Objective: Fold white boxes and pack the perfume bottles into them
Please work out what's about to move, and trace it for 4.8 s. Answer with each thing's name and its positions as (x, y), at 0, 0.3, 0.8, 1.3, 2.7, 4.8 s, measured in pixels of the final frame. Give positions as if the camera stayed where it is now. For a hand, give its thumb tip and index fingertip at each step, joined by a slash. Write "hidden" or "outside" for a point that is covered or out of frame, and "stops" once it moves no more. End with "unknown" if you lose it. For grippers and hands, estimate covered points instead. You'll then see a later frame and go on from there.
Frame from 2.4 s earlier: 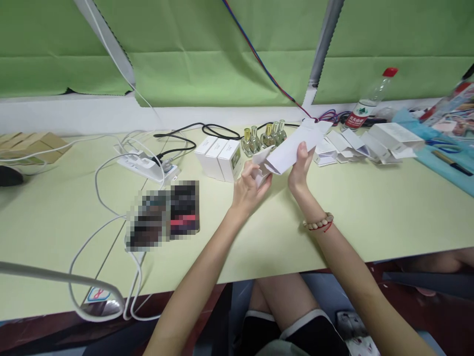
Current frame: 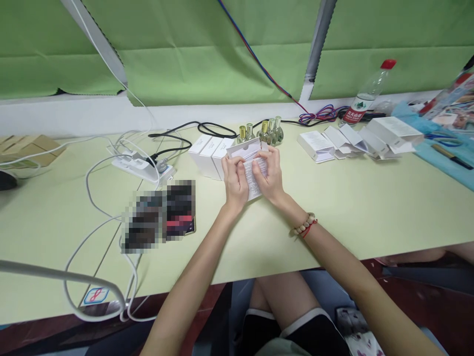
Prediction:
white perfume box: (250, 170) (254, 177) (258, 189) (258, 190) (272, 209) hidden
gold-capped perfume bottle: (264, 133) (264, 133) (264, 133) (264, 133) (264, 133) (264, 146)
left hand: (241, 164)/(244, 162) (241, 160)/(246, 168) (243, 171)/(245, 166) (254, 171)/(259, 177) (270, 185)/(275, 184) unknown
right hand: (254, 163)/(255, 157) (255, 163)/(259, 167) (276, 153)/(273, 154) (258, 170)/(254, 165) (260, 159)/(263, 141) (265, 142)/(259, 134)

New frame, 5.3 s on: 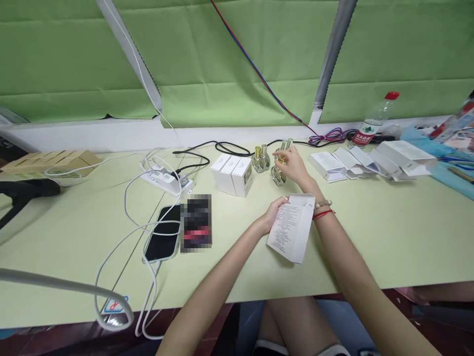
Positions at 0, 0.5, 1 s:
gold-capped perfume bottle: (279, 172) (266, 179) (260, 180)
right hand: (277, 161)/(272, 155) (260, 167)/(260, 168) (268, 160)/(264, 158)

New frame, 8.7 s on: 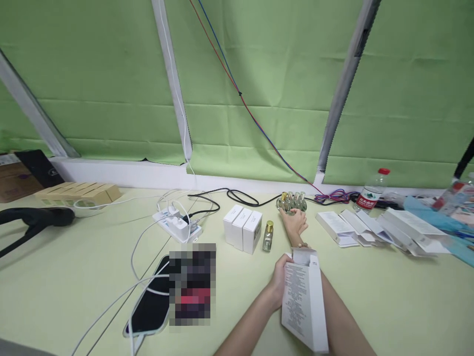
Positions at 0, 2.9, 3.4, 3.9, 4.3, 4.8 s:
white perfume box: (304, 300) (318, 298) (318, 298) (316, 298) (311, 295) (311, 296)
left hand: (293, 259)/(300, 268) (298, 260)/(296, 278) (298, 260)/(294, 278) (296, 258)/(294, 277) (294, 255)/(294, 274) (294, 255)/(292, 273)

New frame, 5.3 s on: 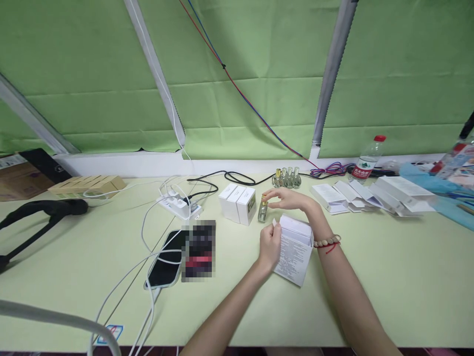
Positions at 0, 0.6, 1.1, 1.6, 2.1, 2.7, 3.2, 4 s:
white perfume box: (293, 252) (293, 250) (294, 250) (286, 244) (277, 229) (272, 223) stops
gold-capped perfume bottle: (263, 209) (267, 209) (268, 210) (271, 209) (285, 179) (272, 199) (273, 208) (273, 213)
left hand: (280, 223)/(278, 237) (278, 222)/(279, 236) (278, 222)/(278, 236) (271, 219)/(271, 232) (264, 211)/(266, 223) (252, 209)/(262, 206) unknown
right hand: (269, 206)/(262, 204) (273, 196)/(265, 197) (269, 203)/(264, 200) (275, 214)/(271, 209) (290, 182)/(287, 175) (276, 201)/(271, 196) (274, 210)/(267, 202) (263, 200)/(277, 210)

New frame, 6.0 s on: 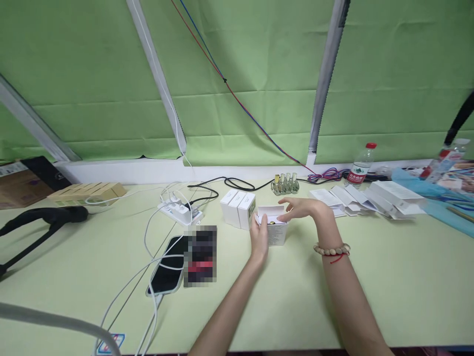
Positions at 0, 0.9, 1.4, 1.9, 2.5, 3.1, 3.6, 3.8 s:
right hand: (278, 221)/(280, 203) (280, 221)/(284, 205) (273, 206)/(272, 214) (276, 220)/(269, 215) (284, 224)/(268, 217) (276, 221)/(263, 217) (274, 224)/(266, 212) (274, 225)/(266, 213)

